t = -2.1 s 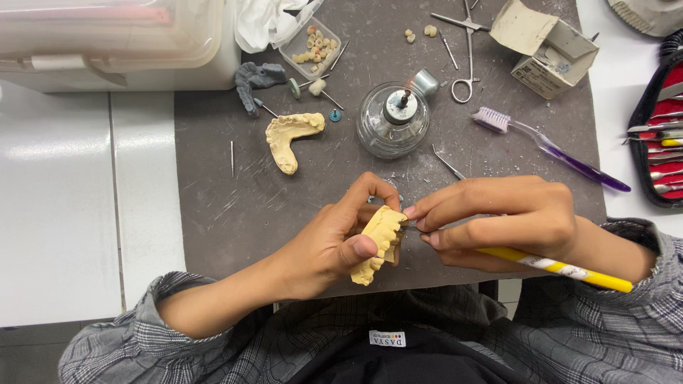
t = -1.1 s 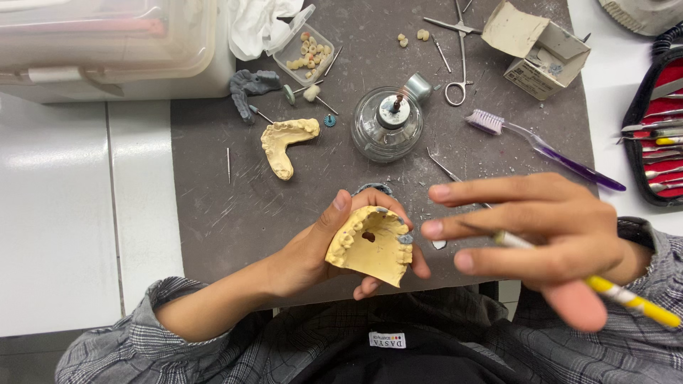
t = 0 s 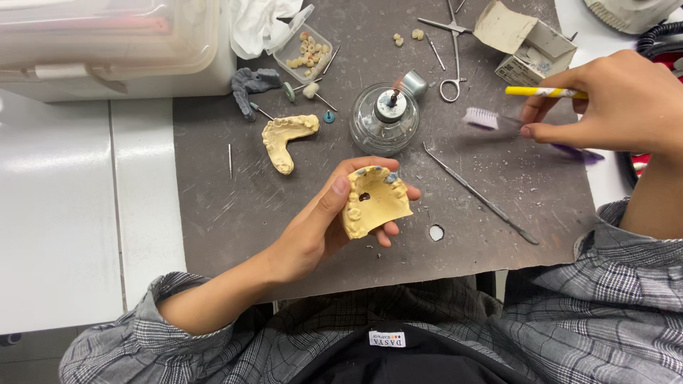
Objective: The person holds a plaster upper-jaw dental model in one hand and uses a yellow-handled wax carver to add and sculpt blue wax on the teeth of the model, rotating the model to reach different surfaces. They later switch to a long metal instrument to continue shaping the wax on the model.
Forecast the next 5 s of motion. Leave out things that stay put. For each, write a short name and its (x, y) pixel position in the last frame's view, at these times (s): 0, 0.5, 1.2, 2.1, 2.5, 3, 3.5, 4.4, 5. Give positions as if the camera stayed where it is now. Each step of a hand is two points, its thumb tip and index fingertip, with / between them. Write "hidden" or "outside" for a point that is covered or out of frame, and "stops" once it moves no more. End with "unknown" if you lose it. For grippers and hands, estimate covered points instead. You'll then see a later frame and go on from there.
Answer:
yellow plaster upper-jaw model with blue wax: (375, 201) (366, 203) (361, 205) (363, 210) (374, 214) (391, 215) (392, 222) stops
yellow-handled wax carver: (571, 94) (499, 156) (489, 188) (553, 140) (595, 105) (499, 227) (504, 239) (497, 248) (502, 245)
purple toothbrush: (536, 132) (453, 169) (452, 180) (493, 146) (492, 131) (496, 135) stops
left hand: (338, 173)/(394, 164) (332, 173)/(386, 180) (333, 187)/(374, 183) (330, 172)/(397, 180) (341, 185)/(403, 174) (391, 264)/(403, 169) (392, 277)/(401, 174) (393, 280)/(397, 180) (393, 284)/(400, 179)
right hand: (532, 137)/(538, 116) (470, 170)/(457, 156) (459, 174)/(429, 178) (498, 158)/(484, 133) (540, 106)/(506, 107) (454, 231)/(469, 204) (452, 243)/(460, 226) (440, 241)/(450, 229) (447, 241)/(458, 229)

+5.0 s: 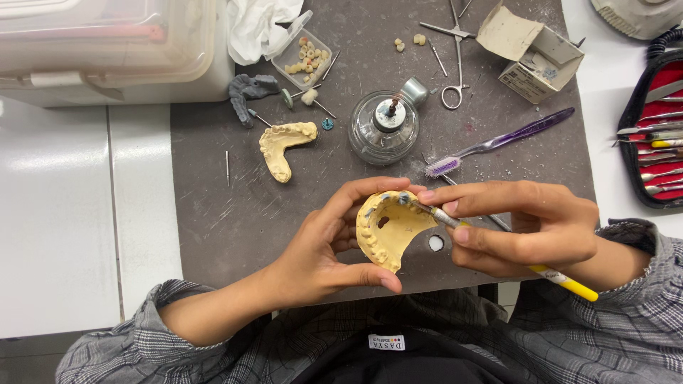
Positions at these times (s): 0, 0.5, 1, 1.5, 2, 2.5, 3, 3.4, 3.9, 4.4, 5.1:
yellow plaster upper-jaw model with blue wax: (392, 228) (391, 232) (392, 233) (392, 234) (367, 245) (369, 266) stops
yellow-handled wax carver: (504, 252) (512, 251) (512, 253) (542, 228) (499, 272) (486, 295) (488, 297) (487, 297) (487, 294) (485, 296) (492, 302)
left hand: (393, 289)/(401, 183) (393, 294)/(401, 188) (392, 294)/(399, 190) (372, 274)/(405, 179) (376, 237)/(395, 213) (390, 254)/(410, 250) (389, 253)/(406, 246) (387, 253)/(404, 244) (389, 249)/(404, 245) (385, 250)/(401, 246) (386, 272)/(394, 243)
right hand: (448, 247)/(460, 235) (454, 241)/(460, 232) (454, 244)/(461, 233) (486, 225)/(496, 203) (446, 274)/(470, 255) (444, 290)/(464, 280) (446, 286)/(464, 272) (438, 290)/(460, 281) (439, 288)/(453, 280) (438, 292)/(456, 282) (442, 293)/(464, 292)

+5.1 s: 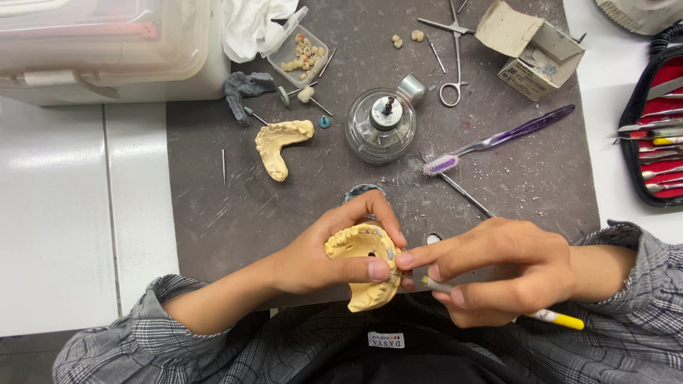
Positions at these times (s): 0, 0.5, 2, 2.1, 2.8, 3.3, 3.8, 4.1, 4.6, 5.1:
yellow plaster upper-jaw model with blue wax: (365, 265) (365, 270) (360, 250) (359, 247) (373, 234) (383, 234) (382, 231) (381, 229) (368, 234) (368, 223)
yellow-handled wax carver: (491, 301) (489, 316) (487, 306) (493, 308) (545, 246) (539, 302) (535, 300) (528, 300) (563, 289) (504, 297)
left hand: (385, 270)/(393, 242) (382, 294)/(389, 248) (382, 278)/(377, 231) (382, 272)/(374, 231) (356, 272)/(407, 201) (372, 270)/(413, 203) (380, 265)/(410, 199) (379, 258)/(409, 196) (346, 274)/(390, 199) (351, 267)/(386, 181)
right hand: (441, 291)/(463, 290) (445, 312)/(480, 308) (439, 294)/(478, 289) (439, 290)/(465, 291) (461, 269)/(473, 245) (464, 285)/(450, 253) (464, 281)/(453, 249) (467, 277)/(448, 250) (480, 285)/(482, 263) (455, 310)/(439, 269)

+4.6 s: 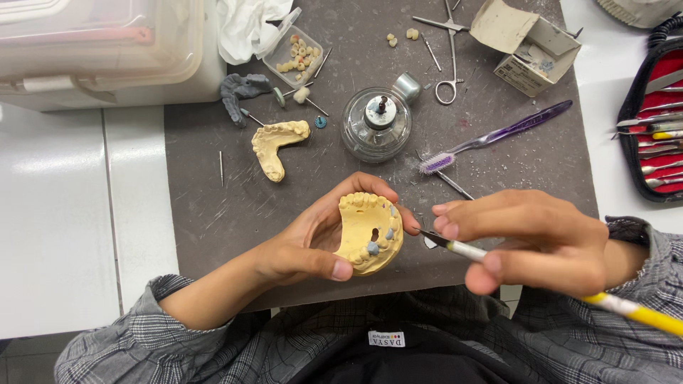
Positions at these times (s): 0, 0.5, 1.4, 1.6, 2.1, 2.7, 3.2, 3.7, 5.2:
yellow plaster upper-jaw model with blue wax: (369, 233) (369, 222) (364, 224) (365, 225) (360, 235) (360, 239) (359, 242) (360, 244) (365, 238)
yellow-handled wax carver: (566, 286) (506, 295) (494, 265) (507, 261) (503, 259) (478, 275) (475, 277) (475, 277) (487, 278)
left hand: (348, 273)/(391, 198) (353, 266)/(386, 180) (390, 289)/(364, 193) (390, 294)/(370, 194) (394, 303)/(359, 200) (390, 304)/(351, 203) (389, 308)/(352, 207) (390, 311)/(353, 209) (394, 304)/(362, 206)
right hand: (482, 283)/(483, 261) (457, 308)/(440, 267) (441, 246)/(460, 234) (444, 243)/(460, 229) (448, 251)/(462, 239) (438, 264)/(438, 244) (444, 266)/(433, 246) (442, 266)/(435, 245) (456, 268)/(449, 247)

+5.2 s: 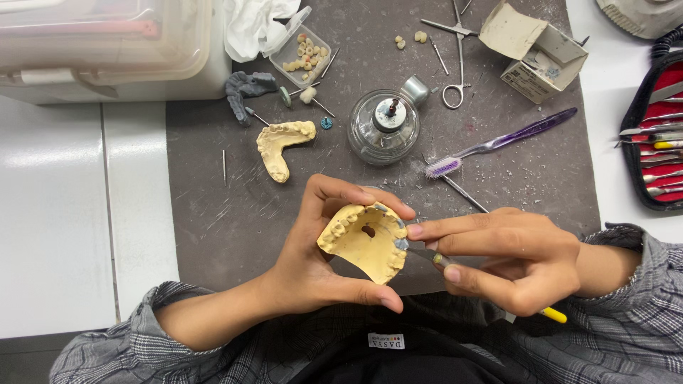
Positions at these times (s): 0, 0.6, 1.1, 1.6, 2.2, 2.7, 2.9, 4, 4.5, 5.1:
yellow plaster upper-jaw model with blue wax: (365, 240) (368, 240) (367, 243) (364, 238) (367, 240) (369, 243) (369, 243) (380, 219) (393, 251) (392, 248)
yellow-handled wax carver: (486, 282) (494, 284) (494, 286) (490, 284) (491, 285) (502, 283) (501, 284) (498, 225) (498, 237) (509, 241)
left hand: (393, 307)/(363, 208) (392, 308)/(370, 208) (393, 309)/(369, 216) (390, 304)/(369, 208) (392, 306)/(370, 212) (394, 308)/(372, 215) (394, 307)/(371, 214) (372, 257)/(354, 186) (399, 308)/(399, 207) (400, 306)/(409, 205)
right hand: (454, 271)/(448, 250) (452, 274)/(449, 251) (449, 276)/(472, 270) (445, 277)/(453, 264) (454, 279)/(449, 257) (448, 278)/(460, 267) (448, 279)/(457, 269) (442, 216)/(460, 191) (448, 227)/(457, 211) (455, 239)/(464, 219)

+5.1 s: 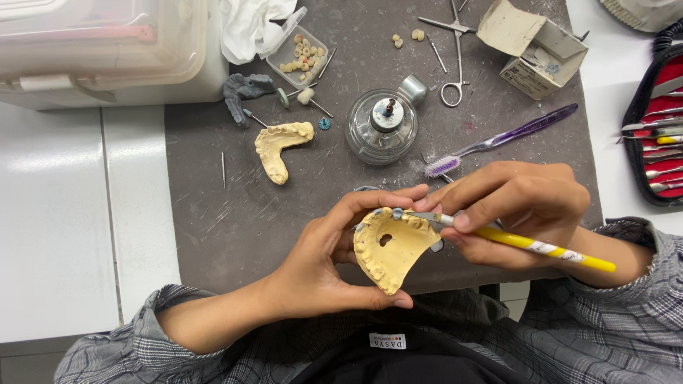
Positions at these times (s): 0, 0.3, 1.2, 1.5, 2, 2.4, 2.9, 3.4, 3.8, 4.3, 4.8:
yellow-handled wax carver: (510, 239) (507, 242) (520, 243) (515, 246) (514, 245) (519, 245) (515, 245) (508, 248) (505, 250) (500, 250) (509, 246)
right hand: (456, 237)/(465, 217) (451, 243)/(456, 221) (460, 240)/(467, 220) (455, 246)/(455, 223) (456, 244)/(458, 224) (461, 247)/(461, 228) (456, 240)/(466, 218) (452, 249)/(458, 225) (452, 248)/(453, 231) (446, 245)/(451, 230) (449, 244)/(459, 222)

